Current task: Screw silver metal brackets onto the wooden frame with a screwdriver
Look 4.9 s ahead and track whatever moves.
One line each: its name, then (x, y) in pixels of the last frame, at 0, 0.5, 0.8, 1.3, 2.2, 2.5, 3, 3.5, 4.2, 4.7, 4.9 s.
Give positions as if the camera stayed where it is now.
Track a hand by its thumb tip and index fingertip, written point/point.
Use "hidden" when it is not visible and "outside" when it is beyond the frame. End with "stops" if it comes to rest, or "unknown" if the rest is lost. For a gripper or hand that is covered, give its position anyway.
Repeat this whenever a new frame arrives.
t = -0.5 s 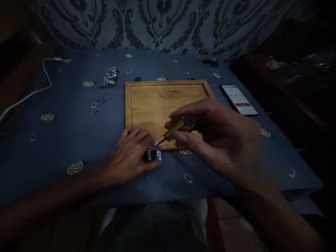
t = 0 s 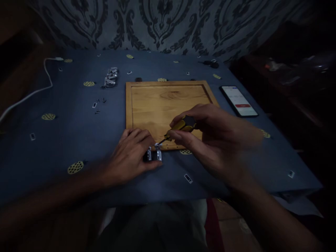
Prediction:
yellow and black screwdriver: (177, 129) (190, 134) (186, 134) (181, 135) (183, 137) (190, 131) (186, 132) (184, 134) (180, 129) (180, 133) (180, 133)
right hand: (167, 133)/(175, 128) (185, 130)/(186, 124) (179, 132)/(183, 126) (177, 136)/(175, 123) (173, 134)/(187, 136) (185, 131)/(189, 122) (179, 131)/(183, 126) (169, 135)/(181, 131) (173, 132)/(171, 118) (170, 133)/(177, 127) (173, 133)/(172, 123)

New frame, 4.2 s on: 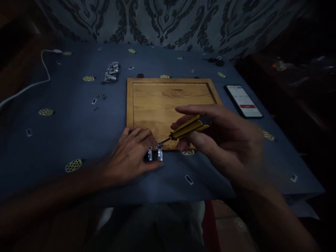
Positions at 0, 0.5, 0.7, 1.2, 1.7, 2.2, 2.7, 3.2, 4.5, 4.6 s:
yellow and black screwdriver: (185, 130) (186, 134) (185, 135) (213, 135) (192, 137) (185, 140) (185, 139) (194, 138) (196, 138) (206, 139)
right hand: (177, 133)/(176, 118) (174, 134)/(182, 128) (177, 134)/(177, 123) (200, 128)/(210, 134) (187, 133)/(194, 132) (175, 142)/(181, 133) (175, 142)/(187, 139) (188, 136)/(194, 133) (181, 136)/(193, 139) (190, 135)/(204, 140)

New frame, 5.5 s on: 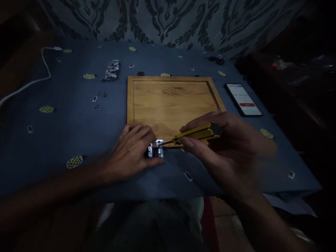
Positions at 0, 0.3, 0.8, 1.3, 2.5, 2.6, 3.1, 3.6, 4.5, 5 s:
yellow and black screwdriver: (191, 135) (190, 138) (199, 135) (193, 133) (189, 138) (190, 138) (200, 138) (194, 137) (188, 136) (187, 137)
right hand: (176, 135)/(187, 135) (179, 143)/(179, 133) (182, 133)/(195, 134) (182, 135)/(188, 132) (174, 138)/(193, 144) (174, 137)/(192, 146) (190, 135)/(197, 134) (184, 135)/(191, 136) (173, 142)/(173, 133) (168, 143)/(183, 141)

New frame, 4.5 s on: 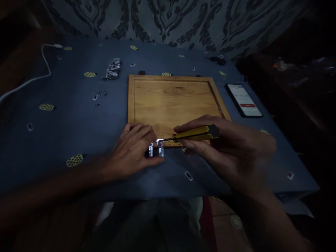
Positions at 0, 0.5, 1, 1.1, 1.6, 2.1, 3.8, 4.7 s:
yellow and black screwdriver: (190, 135) (189, 136) (204, 135) (208, 135) (196, 134) (189, 136) (185, 140) (190, 133)
right hand: (174, 141)/(174, 132) (170, 142)/(184, 140) unknown

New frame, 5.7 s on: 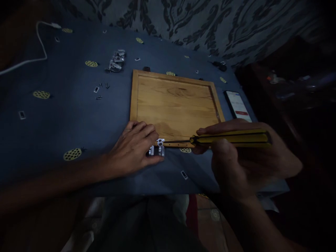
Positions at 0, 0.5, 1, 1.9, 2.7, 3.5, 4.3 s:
yellow and black screwdriver: (218, 139) (201, 140) (198, 141) (198, 139) (197, 141) (197, 142) hidden
right hand: (203, 140)/(196, 131) (192, 138)/(191, 135) (184, 139)/(188, 134) (199, 145)/(201, 118) (191, 143)/(192, 132) (187, 146)/(190, 134) unknown

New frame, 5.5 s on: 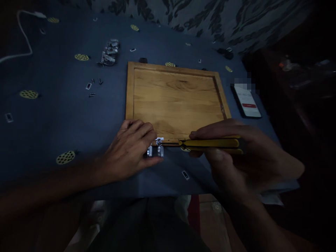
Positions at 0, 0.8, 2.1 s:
yellow and black screwdriver: (202, 144) hidden (225, 141)

